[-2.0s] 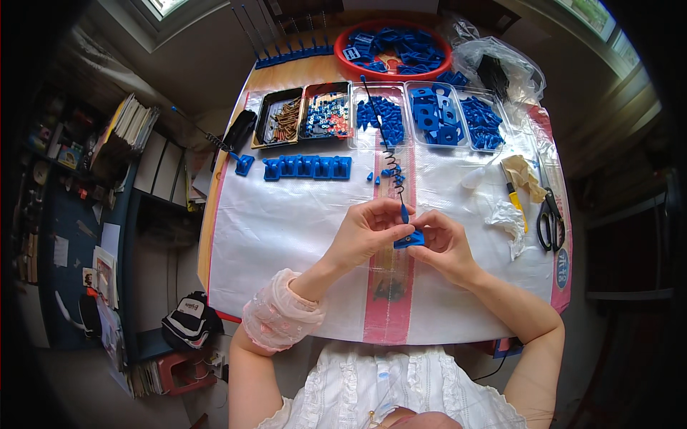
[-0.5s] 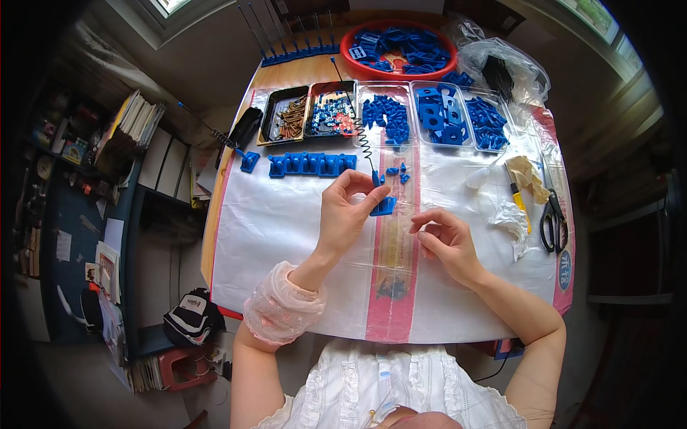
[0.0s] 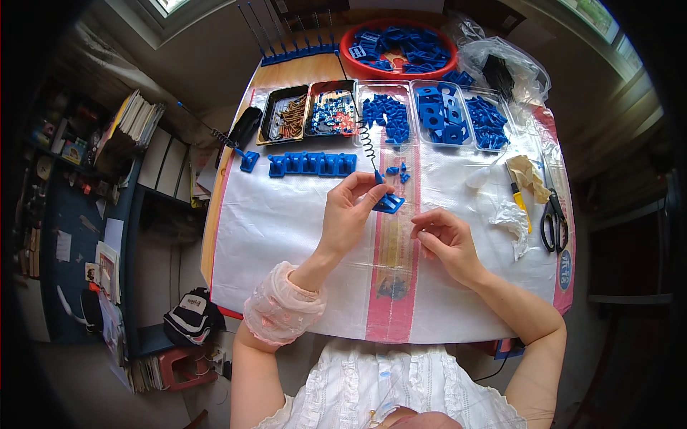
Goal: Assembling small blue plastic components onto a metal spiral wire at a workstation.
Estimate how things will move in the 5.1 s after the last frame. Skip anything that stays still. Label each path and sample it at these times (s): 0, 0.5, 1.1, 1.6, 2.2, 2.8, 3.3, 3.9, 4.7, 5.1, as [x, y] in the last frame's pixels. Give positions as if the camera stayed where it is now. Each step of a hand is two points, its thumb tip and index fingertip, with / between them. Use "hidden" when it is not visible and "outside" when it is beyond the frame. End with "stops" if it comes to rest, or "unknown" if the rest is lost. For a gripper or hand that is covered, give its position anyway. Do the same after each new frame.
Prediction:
spiral wire antenna with blue base: [379, 178] [385, 182] [386, 185] [383, 183] [388, 188] [392, 188] [392, 192] [388, 187] stops
black-handled scissors: [552, 207] [552, 207] [552, 207] [552, 207] [552, 207] [553, 204] [585, 221] [492, 202] [454, 208] [452, 208]
left hand: [385, 187]/[385, 183] [387, 188]/[398, 181] [386, 191]/[396, 185] [381, 190]/[392, 188] [392, 198]/[399, 189] [393, 196]/[400, 191] [393, 197]/[403, 198] [392, 197]/[401, 187] stops
right hand: [421, 237]/[415, 223] [422, 238]/[416, 224] [420, 237]/[413, 223] [506, 214]/[513, 201] [555, 233]/[565, 228] [558, 223]/[566, 226] [578, 235]/[582, 229] [507, 234]/[517, 204] [476, 237]/[484, 207] [473, 237]/[482, 208]

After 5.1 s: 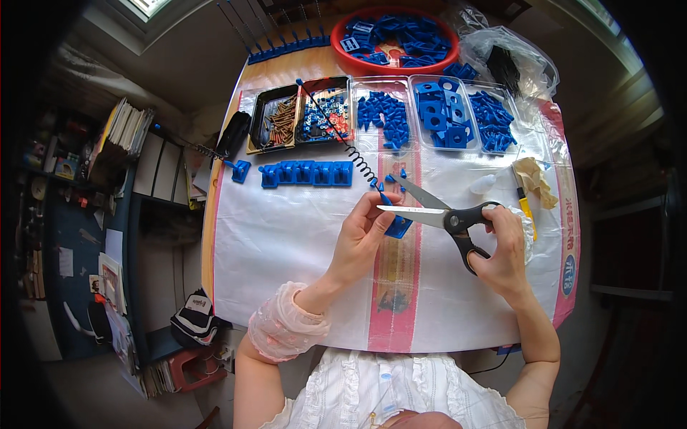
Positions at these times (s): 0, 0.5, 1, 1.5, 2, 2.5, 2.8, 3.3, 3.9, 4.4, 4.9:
black-handled scissors: [455, 221] [455, 221] [454, 222] [454, 219] [465, 218] [497, 214] [546, 215] [605, 193] [569, 194] [561, 194] [559, 194]
left hand: [391, 213]/[397, 200] [389, 210]/[395, 205] [386, 209]/[392, 204] [390, 210]/[392, 198] [389, 208]/[396, 202] [386, 207]/[396, 192] [386, 207]/[398, 194] [379, 202]/[401, 200] [381, 204]/[402, 201] [387, 207]/[407, 209] [388, 206]/[402, 194]
right hand: [476, 247]/[486, 218] [475, 247]/[486, 219] [474, 248]/[484, 219] [472, 248]/[482, 219] [478, 247]/[491, 216] [485, 240]/[510, 212] [519, 231]/[549, 206] [594, 199]/[602, 200] [571, 212]/[581, 213] [564, 214]/[574, 213] [559, 214]/[570, 213]

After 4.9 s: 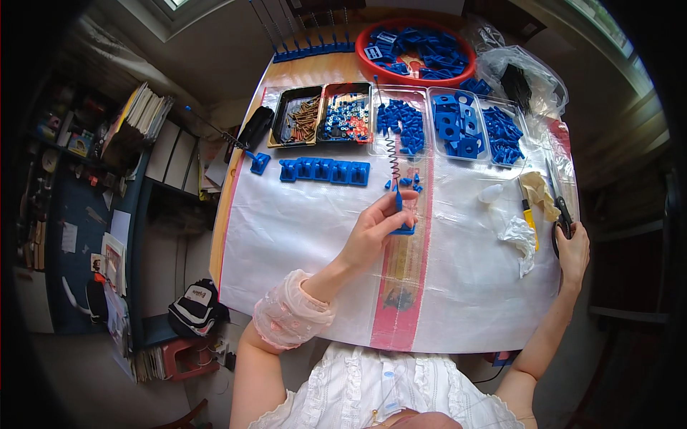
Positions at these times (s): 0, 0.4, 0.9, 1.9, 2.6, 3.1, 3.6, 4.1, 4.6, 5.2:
spiral wire antenna with blue base: [398, 198] [325, 159] [218, 176] [239, 174] [232, 179] [223, 183] [224, 179] [223, 177] [224, 177] [230, 172]
left hand: [401, 206]/[414, 196] [332, 166]/[343, 152] [226, 175]/[226, 175] [247, 178]/[240, 173] [242, 178]/[236, 184] [231, 178]/[228, 188] [231, 177]/[233, 179] [229, 178]/[231, 171] [231, 177]/[231, 170] [234, 168]/[240, 170]

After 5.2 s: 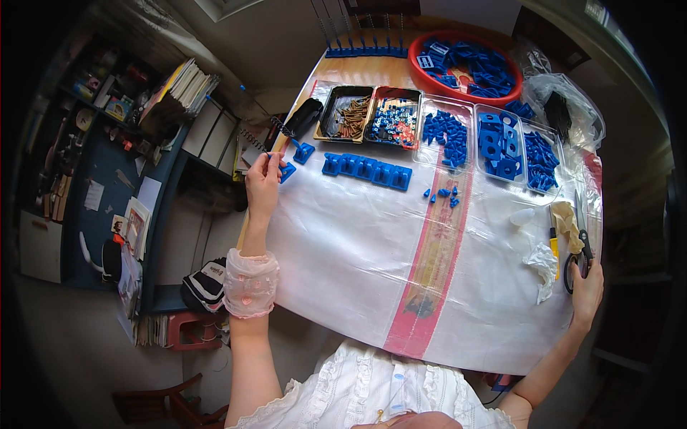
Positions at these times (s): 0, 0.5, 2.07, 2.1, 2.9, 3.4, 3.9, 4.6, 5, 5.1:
spiral wire antenna with blue base: [273, 158] [325, 194] [415, 230] [414, 230] [417, 258] [407, 247] [429, 283] [406, 228] [412, 221] [415, 219]
black-handled scissors: [584, 238] [588, 238] [594, 275] [595, 277] [515, 298] [525, 297] [524, 290] [614, 234] [597, 217] [605, 221]
crumpled beige rag: [566, 224] [566, 224] [578, 219] [579, 219] [458, 262] [440, 248] [462, 294] [592, 250] [568, 225] [560, 217]
left hand: [277, 155]/[283, 157] [328, 196]/[339, 187] [418, 233]/[423, 231] [417, 235]/[422, 233] [438, 264]/[443, 272] [427, 257]/[427, 260] [444, 299]/[442, 298] [396, 207]/[422, 214] [416, 222]/[432, 221] [419, 225]/[431, 223]
right hand: [579, 265]/[591, 259] [589, 261]/[597, 264] [595, 305]/[602, 300] [599, 308]/[605, 303] [541, 322]/[551, 301] [547, 315]/[563, 298] [487, 314]/[501, 299] [591, 246]/[598, 244] [582, 227]/[589, 222] [588, 227]/[595, 225]

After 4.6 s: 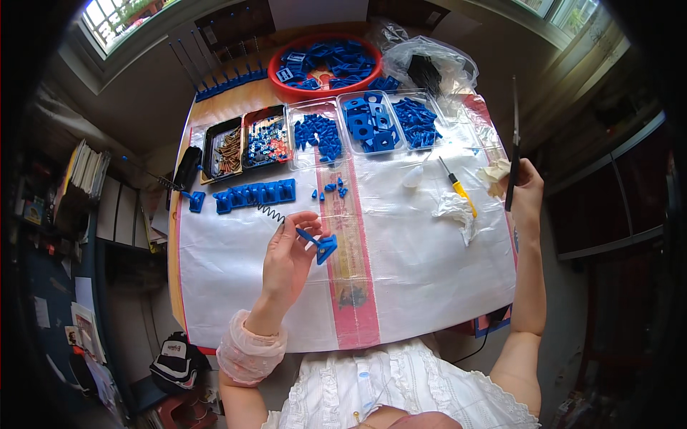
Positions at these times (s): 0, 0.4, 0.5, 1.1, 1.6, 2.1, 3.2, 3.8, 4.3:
spiral wire antenna with blue base: [303, 233] [307, 225] [309, 222] [298, 220] [308, 220] [315, 232] [317, 232] [325, 239] [322, 239]
black-handled scissors: [515, 152] [493, 146] [501, 146] [416, 223] [400, 228] [395, 235] [403, 226] [400, 235] [402, 233]
crumpled beige rag: [497, 176] [465, 166] [452, 162] stops
left hand: [286, 218]/[312, 215] [310, 224]/[325, 217] [314, 225]/[326, 219] [300, 219]/[315, 217] [317, 229]/[325, 219] [324, 236]/[328, 227] [327, 236]/[332, 236] [336, 245]/[341, 249] [331, 246]/[333, 246]
right hand: [495, 173]/[502, 169] [480, 162]/[486, 154] [486, 159]/[493, 153] [433, 237]/[436, 222] [427, 240]/[425, 226] [422, 244]/[422, 226] [431, 237]/[429, 220] stops

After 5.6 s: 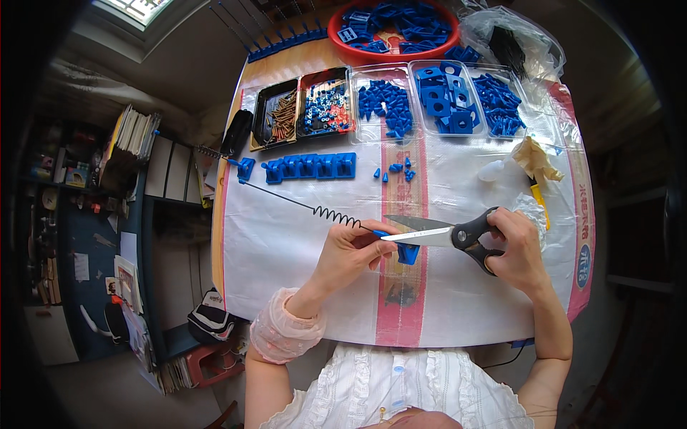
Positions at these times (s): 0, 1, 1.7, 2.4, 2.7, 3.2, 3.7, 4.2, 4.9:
spiral wire antenna with blue base: [379, 234] [379, 237] [379, 234] [380, 237] [379, 238] [380, 234] [365, 213] [367, 217] [377, 212]
black-handled scissors: [463, 236] [464, 237] [465, 237] [464, 239] [463, 239] [466, 232] [476, 220] [476, 220] [468, 223]
left hand: [393, 244]/[399, 233] [393, 247]/[399, 232] [390, 245]/[394, 236] [394, 250]/[398, 236] [393, 249]/[399, 235] [391, 244]/[395, 235] [359, 207]/[378, 226] [358, 206]/[389, 218] [385, 225]/[399, 209]
right hand: [492, 250]/[494, 228] [494, 250]/[496, 229] [495, 250]/[497, 229] [493, 251]/[494, 230] [493, 251]/[494, 230] [495, 248]/[497, 227] [500, 239]/[501, 217] [500, 239]/[499, 216] [493, 242]/[495, 218]

